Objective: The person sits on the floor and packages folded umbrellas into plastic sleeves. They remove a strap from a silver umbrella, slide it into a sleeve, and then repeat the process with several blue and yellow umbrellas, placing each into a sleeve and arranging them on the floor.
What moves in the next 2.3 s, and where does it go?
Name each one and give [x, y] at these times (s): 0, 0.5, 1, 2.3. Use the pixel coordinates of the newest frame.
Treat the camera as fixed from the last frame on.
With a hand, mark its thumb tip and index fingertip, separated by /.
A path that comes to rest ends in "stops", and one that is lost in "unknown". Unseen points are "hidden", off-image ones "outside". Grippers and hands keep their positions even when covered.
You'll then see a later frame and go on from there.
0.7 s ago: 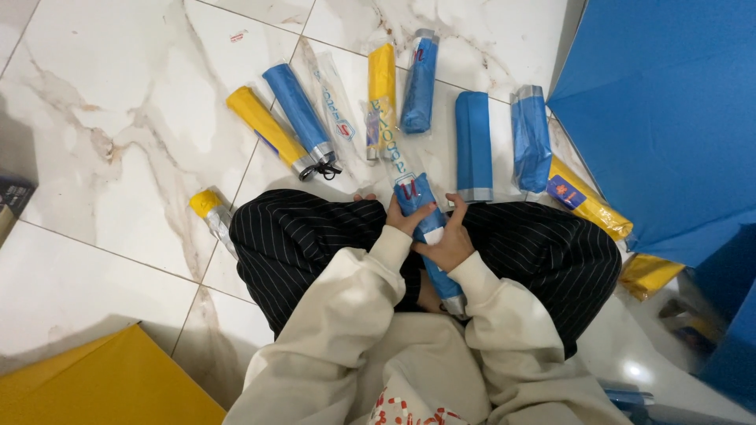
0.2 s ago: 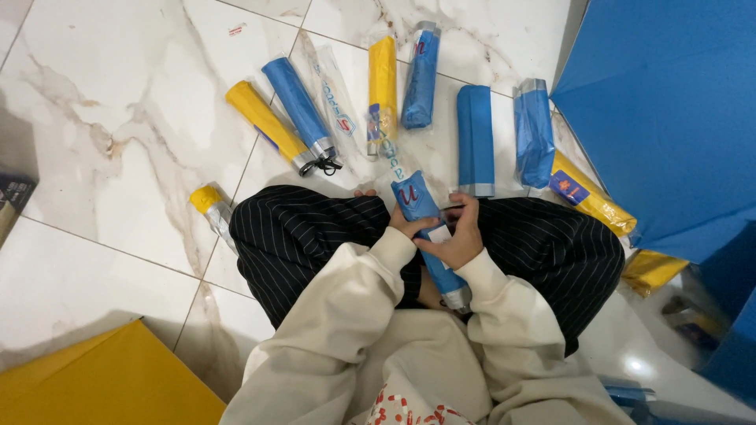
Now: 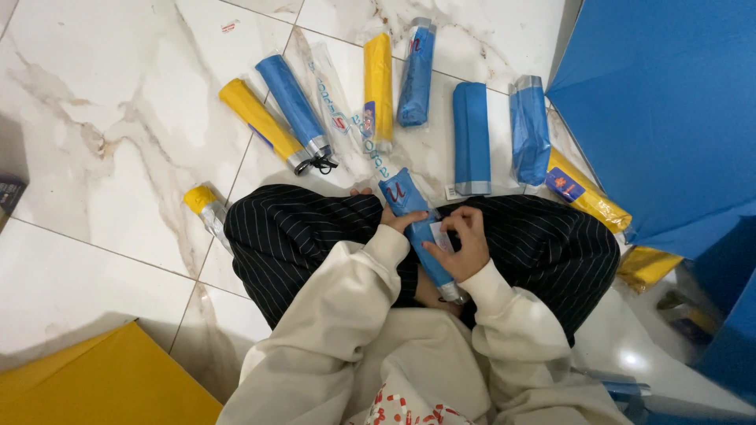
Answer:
right hand: [424, 241]/[445, 230] [455, 238]/[466, 232] [430, 252]/[429, 228] [460, 301]/[436, 238]

